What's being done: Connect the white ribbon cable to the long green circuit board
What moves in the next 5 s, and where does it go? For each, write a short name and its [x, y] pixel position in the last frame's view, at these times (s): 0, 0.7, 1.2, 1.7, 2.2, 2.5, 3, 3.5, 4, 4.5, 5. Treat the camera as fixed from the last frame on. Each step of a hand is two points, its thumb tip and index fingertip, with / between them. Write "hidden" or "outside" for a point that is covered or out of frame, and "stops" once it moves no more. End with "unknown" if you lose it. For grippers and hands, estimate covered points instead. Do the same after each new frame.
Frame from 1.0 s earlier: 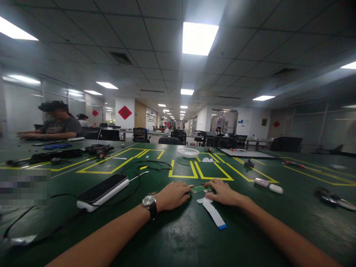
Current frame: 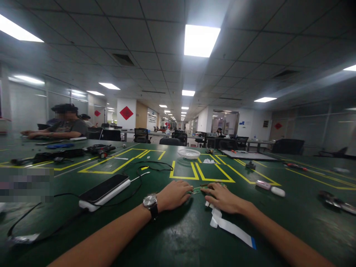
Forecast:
long green circuit board: [197, 191] [202, 211] [201, 211] [202, 211] [201, 212] [201, 212] [199, 209] [206, 179] stops
white ribbon cable: [231, 228] [230, 227] [225, 219] [224, 216] [219, 213] [219, 212] [218, 212] [226, 197] stops
left hand: [191, 196]/[194, 194] [194, 203]/[199, 199] [196, 205]/[200, 202] [196, 207]/[201, 203] [195, 207]/[201, 203] [194, 206]/[201, 202] [191, 191]/[197, 191] [188, 184]/[192, 184] [189, 190]/[194, 189] [192, 203]/[197, 201] [196, 199]/[197, 197]
right hand: [205, 197]/[200, 189] [207, 200]/[206, 195] [208, 201]/[206, 197] [207, 200]/[203, 197] [206, 199]/[202, 197] [205, 199]/[202, 198] [204, 197]/[196, 197] [223, 182]/[221, 182] [222, 182]/[222, 180] [222, 185]/[222, 181] [218, 182]/[216, 181]

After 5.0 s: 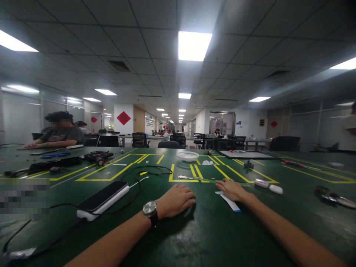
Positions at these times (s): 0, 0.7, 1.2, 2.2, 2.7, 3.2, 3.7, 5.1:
long green circuit board: [204, 180] [193, 219] [194, 216] [194, 216] [193, 217] [191, 218] [191, 215] [205, 184]
white ribbon cable: [229, 202] [229, 202] [233, 209] [215, 219] [215, 220] [210, 217] [239, 200] [239, 200]
left hand: [195, 201]/[196, 199] [192, 202]/[193, 195] [193, 209]/[193, 198] [193, 209]/[193, 198] [192, 208]/[192, 198] [192, 209]/[194, 193] [190, 198]/[193, 188] [189, 203]/[194, 197]
right hand: [217, 183]/[215, 182] [204, 192]/[203, 194] [215, 193]/[214, 193] [201, 205]/[201, 204] [198, 204]/[198, 203] [197, 205]/[196, 204] [198, 200]/[189, 201] [224, 179]/[224, 182]

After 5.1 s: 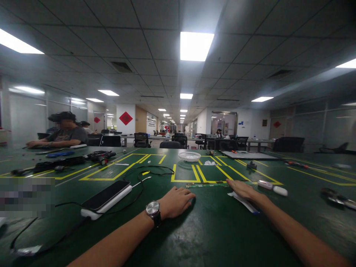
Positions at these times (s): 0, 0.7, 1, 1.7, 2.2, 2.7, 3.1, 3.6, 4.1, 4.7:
long green circuit board: [207, 185] [207, 184] [207, 184] [196, 207] [198, 215] [197, 213] [199, 213] [200, 214] [197, 214] [199, 204]
white ribbon cable: [243, 202] [243, 202] [243, 202] [243, 202] [244, 203] [222, 207] [217, 212] [215, 212] [214, 211] [244, 201]
left hand: [191, 203]/[197, 197] [194, 204]/[200, 201] [194, 205]/[201, 201] [195, 200]/[198, 192] [197, 210]/[196, 198] [198, 211]/[195, 196] [200, 214]/[199, 198] [201, 214]/[200, 199] [198, 214]/[201, 198] [193, 195]/[196, 186]
right hand: [227, 179]/[227, 183] [224, 183]/[225, 186] [224, 182]/[224, 183] [204, 201]/[197, 197] [232, 187]/[235, 186] [212, 195]/[213, 197] [205, 200]/[204, 199] [202, 199]/[200, 198] [202, 200]/[201, 200] [212, 194]/[202, 192]

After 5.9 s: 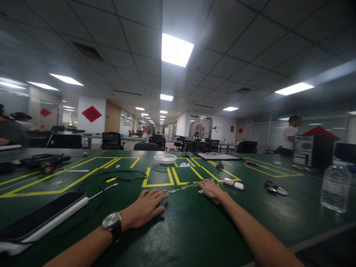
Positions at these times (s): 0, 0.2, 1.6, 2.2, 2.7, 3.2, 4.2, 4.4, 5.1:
long green circuit board: [181, 188] [180, 189] [164, 220] [163, 220] [167, 221] [167, 221] [164, 221] [163, 219] [174, 192]
white ribbon cable: [212, 199] [212, 199] [212, 199] [201, 199] [178, 216] [175, 217] [175, 217] [175, 216] [204, 201]
left hand: [166, 207]/[171, 196] [166, 207]/[171, 197] [163, 209]/[168, 196] [163, 210]/[164, 199] [166, 212]/[165, 201] [166, 212]/[166, 201] [164, 212]/[168, 200] [164, 212]/[168, 200] [160, 193]/[164, 187]
right hand: [198, 182]/[199, 184] [200, 184]/[200, 183] [170, 211]/[161, 205] [196, 190]/[195, 190] [173, 203]/[171, 202] [173, 204]/[171, 204] [171, 205]/[169, 207] [171, 204]/[169, 206] [194, 186]/[191, 188]

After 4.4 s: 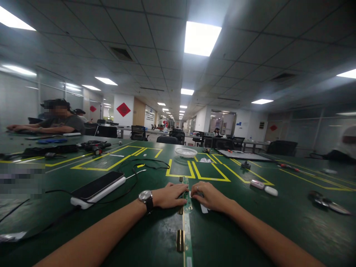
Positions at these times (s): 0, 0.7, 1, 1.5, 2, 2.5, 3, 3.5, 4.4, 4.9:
long green circuit board: [186, 209] [196, 185] [200, 181] [200, 182] [197, 185] [189, 208] [189, 209] [190, 210] [187, 210] [187, 207]
white ribbon cable: [205, 209] [243, 200] [243, 200] [243, 200] [243, 200] [243, 200] [231, 203] [204, 211] [204, 208] [228, 204]
left hand: [187, 202]/[191, 192] [184, 184]/[187, 179] [185, 186]/[187, 181] [185, 187]/[187, 183] [185, 186]/[188, 181] [184, 199]/[187, 188] [186, 201]/[186, 190] [187, 199]/[186, 192] [185, 203]/[187, 191] [183, 183]/[186, 176]
right hand: [194, 196]/[192, 198] [217, 183]/[213, 185] [221, 181]/[222, 185] [220, 180]/[218, 183] [209, 181]/[207, 183] [200, 188]/[195, 188] [217, 188]/[216, 189] [196, 196]/[194, 196] [193, 196]/[192, 198] [195, 190]/[188, 190]

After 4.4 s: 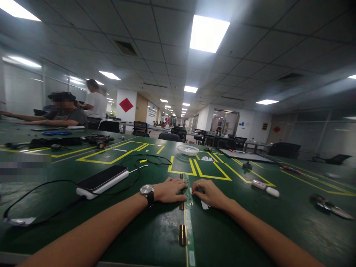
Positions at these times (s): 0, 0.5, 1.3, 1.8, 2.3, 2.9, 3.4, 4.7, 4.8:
long green circuit board: [188, 206] [189, 203] [199, 177] [189, 187] [180, 206] stops
white ribbon cable: [205, 205] [230, 203] [230, 203] [230, 203] [228, 199] [224, 201] [214, 208] [204, 208] [204, 207]
left hand: [187, 199]/[189, 188] [186, 180]/[188, 173] [187, 184]/[189, 178] [185, 181]/[187, 176] [185, 195]/[188, 187] [186, 198]/[188, 187] [186, 199]/[189, 186] stops
right hand: [194, 193]/[194, 195] [197, 187]/[190, 187] [215, 180]/[217, 181] [201, 184]/[197, 184] [219, 185]/[223, 183] [211, 188]/[210, 185] [200, 195]/[196, 186] [192, 195]/[193, 196] [192, 195]/[192, 196]

